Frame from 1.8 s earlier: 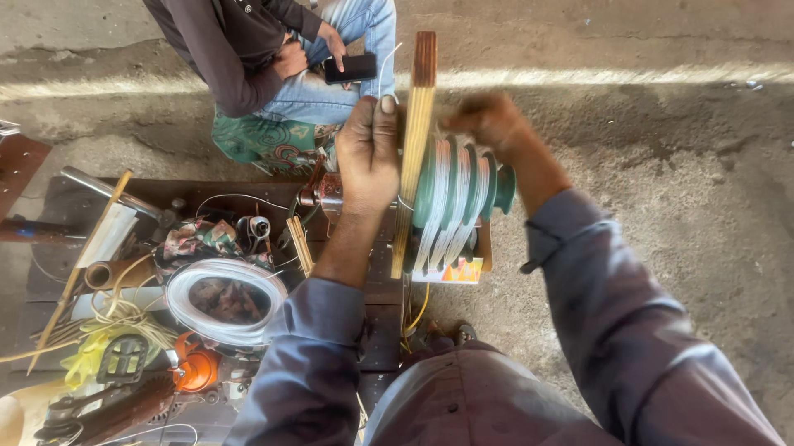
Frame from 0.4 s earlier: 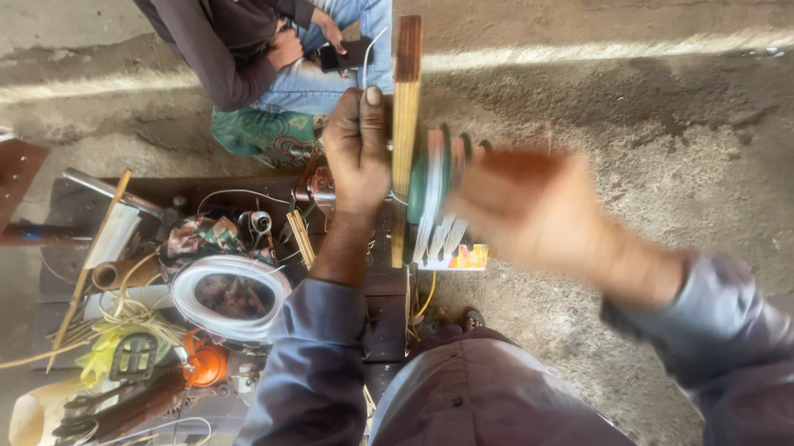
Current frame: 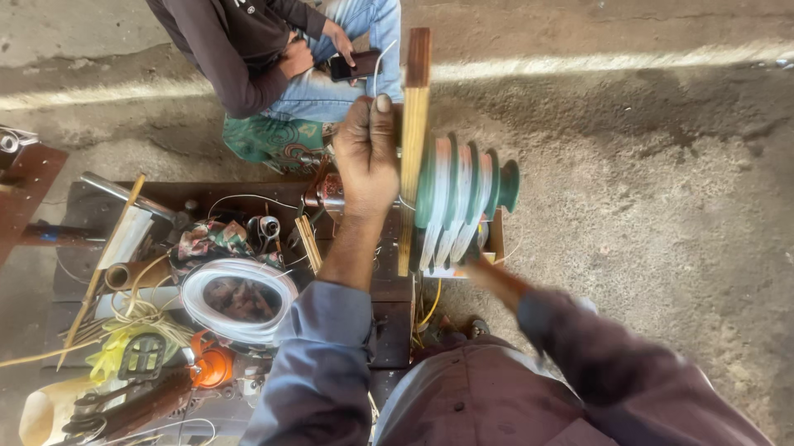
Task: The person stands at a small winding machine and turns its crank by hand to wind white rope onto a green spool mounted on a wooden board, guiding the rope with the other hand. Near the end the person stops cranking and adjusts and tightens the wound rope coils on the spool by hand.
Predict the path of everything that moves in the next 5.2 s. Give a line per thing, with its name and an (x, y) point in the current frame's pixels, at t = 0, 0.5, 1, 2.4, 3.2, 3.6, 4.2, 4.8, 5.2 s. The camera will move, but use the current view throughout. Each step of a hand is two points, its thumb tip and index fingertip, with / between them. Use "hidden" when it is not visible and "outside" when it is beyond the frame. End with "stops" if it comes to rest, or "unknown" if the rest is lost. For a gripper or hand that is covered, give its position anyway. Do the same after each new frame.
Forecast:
long white winding cord: (457, 204) (452, 204) (443, 213) (454, 205) (448, 202) (439, 211) (447, 199) stops
right hand: (422, 242)/(426, 247) (444, 116)/(462, 125) (467, 185)/(482, 178) (459, 114)/(479, 118) (436, 166)/(442, 160) (469, 205)/(491, 209) (468, 243)/(471, 249) (461, 290)/(465, 296) (427, 226)/(437, 231)

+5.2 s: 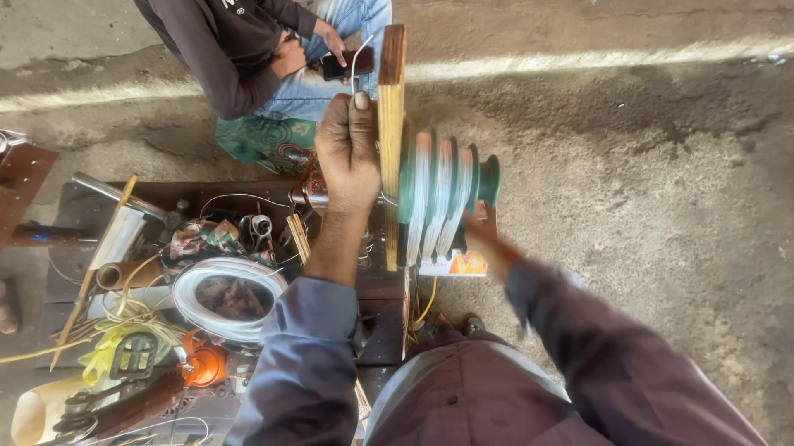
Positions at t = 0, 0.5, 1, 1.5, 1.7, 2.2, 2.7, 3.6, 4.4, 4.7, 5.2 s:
long white winding cord: (437, 201) (436, 201) (425, 210) (444, 203) (439, 201) (442, 203) (443, 202) (432, 187) (434, 193) (421, 201) (452, 196)
right hand: (417, 222)/(427, 227) (428, 97)/(444, 104) (457, 188)/(467, 194) (427, 313)/(436, 317) (463, 132)/(476, 124) (434, 300)/(437, 302) (423, 258)/(423, 261) (439, 245)/(429, 239) (488, 135)/(534, 138) (458, 177)/(495, 165) (427, 223)/(429, 229)

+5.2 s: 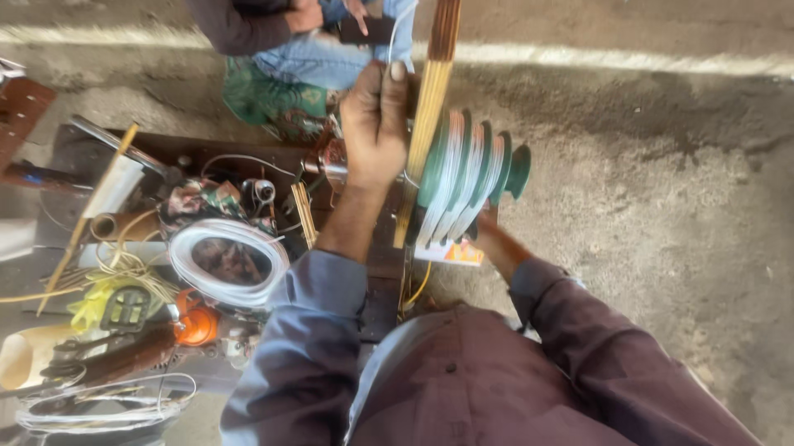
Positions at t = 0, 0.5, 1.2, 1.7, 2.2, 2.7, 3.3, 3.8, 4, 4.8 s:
green stepped spool on wooden board: (462, 162) (459, 164) (431, 192) (406, 225) (393, 230) (402, 240) (415, 249) (418, 240) (420, 250) (427, 228)
long white winding cord: (462, 183) (458, 181) (438, 211) (418, 222) (400, 228) (418, 241) (412, 269) (460, 172) (446, 218) (436, 224)
left hand: (396, 69)/(408, 95) (388, 72)/(398, 102) (358, 114)/(383, 130) (437, 331)/(445, 303) (490, 154)/(445, 174) (432, 148)/(411, 211) (399, 182)/(402, 185) (408, 174)/(416, 172) (407, 178)/(415, 173) (433, 161)/(409, 178)
right hand: (433, 208)/(434, 213) (459, 232)/(465, 239) (440, 151)/(419, 154) (414, 167)/(396, 178) (397, 172)/(387, 183) (397, 197)/(391, 213) (435, 140)/(433, 148) outside outside/(450, 1) (406, 152)/(405, 157)

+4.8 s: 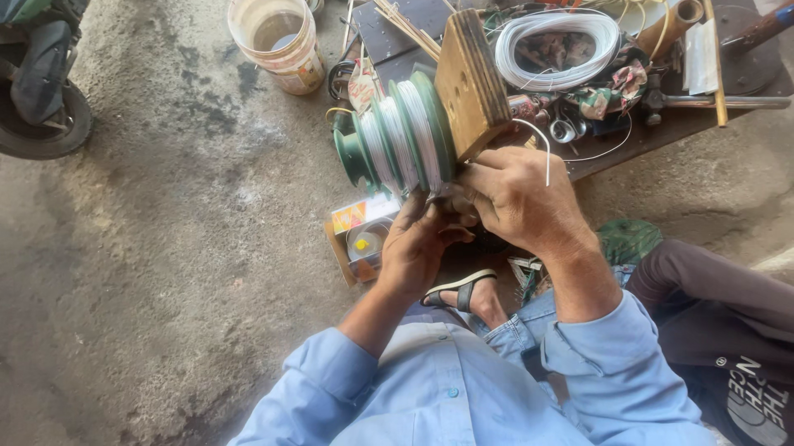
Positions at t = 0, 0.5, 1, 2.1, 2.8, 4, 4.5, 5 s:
long white winding cord: (401, 142) (406, 141) (413, 140) (417, 145) (410, 138) (407, 145) (407, 150) (414, 145)
left hand: (432, 209)/(447, 188) (445, 219)/(452, 185) (458, 221)/(446, 175) (419, 211)/(458, 200) (449, 214)/(435, 190) (456, 207)/(436, 198) (427, 228)/(413, 205) (435, 204)/(432, 182)
right hand: (462, 187)/(460, 180) (473, 178)/(469, 164) (475, 176)/(470, 162) (452, 187)/(454, 178) (462, 179)/(455, 161) (461, 198)/(461, 185) (456, 196)/(454, 188) (461, 198)/(460, 197)

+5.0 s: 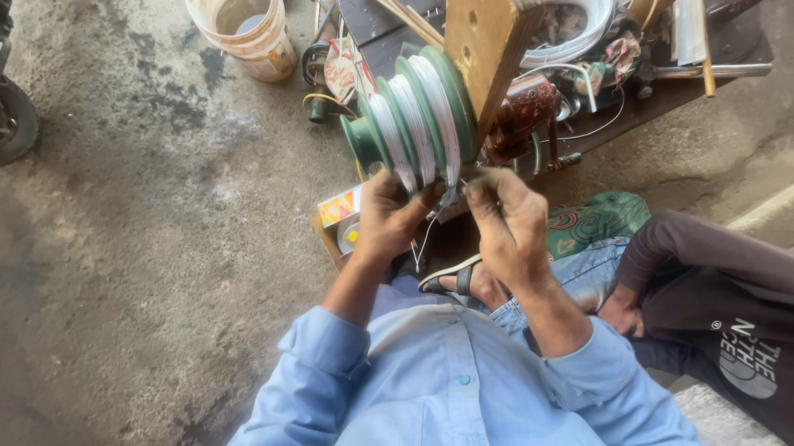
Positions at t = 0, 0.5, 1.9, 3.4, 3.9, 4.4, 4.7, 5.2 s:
green stepped spool on wooden board: (417, 116) (420, 113) (420, 102) (400, 118) (376, 140) (331, 181) (350, 177) (554, 61)
long white winding cord: (414, 129) (415, 121) (411, 108) (381, 124) (371, 154) (340, 199) (364, 188) (368, 169)
green-handled pliers: hidden (532, 144) (532, 144) (532, 144) (532, 144) (514, 151) (537, 185) (534, 207)
left hand: (439, 190)/(434, 168) (438, 180)/(443, 172) (435, 184)/(444, 164) (429, 193)/(428, 188) (404, 225)/(394, 179) (335, 226)/(338, 205) (333, 221)/(323, 207) (552, 100)/(580, 80)
right hand: (471, 183)/(469, 182) (466, 202)/(463, 212) (470, 183)/(468, 169) (420, 162)/(460, 164) (564, 179)/(571, 187) (498, 164)/(513, 159) (522, 199)/(516, 201) (547, 245)/(512, 244)

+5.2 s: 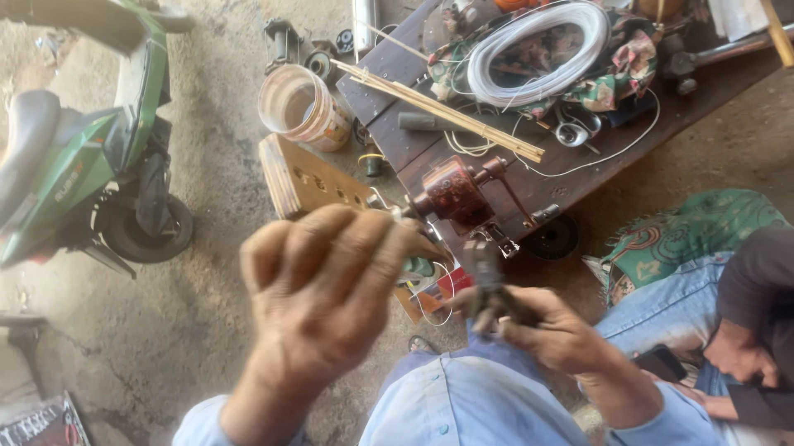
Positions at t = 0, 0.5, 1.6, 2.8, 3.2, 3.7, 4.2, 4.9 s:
green stepped spool on wooden board: (333, 208) (333, 208) (352, 232) (367, 215) (371, 212) (375, 209) (374, 209) (368, 216)
long white winding cord: (341, 265) (344, 248) (344, 248) (377, 213) (379, 210) (380, 209) (380, 210) (373, 214)
green-handled pliers: (486, 287) (395, 244) (512, 196) hidden hidden hidden hidden hidden
short piece of white cord: hidden (389, 225) (389, 329) (418, 261) (418, 252) (423, 250) (421, 247) (425, 252)
left hand: (395, 235)/(407, 218) (359, 232)/(372, 220) (373, 336)/(366, 320) (405, 253)/(408, 243) (409, 250)/(409, 241) (416, 246)/(413, 231) (409, 254)/(415, 238) (415, 260)/(414, 230)
right hand: (505, 327)/(477, 324) (424, 288)/(378, 297) (552, 200)/(565, 193) (428, 271)/(431, 268) (432, 262)/(429, 255) (429, 261)/(422, 255) (426, 255)/(428, 249) (427, 263)/(425, 253)

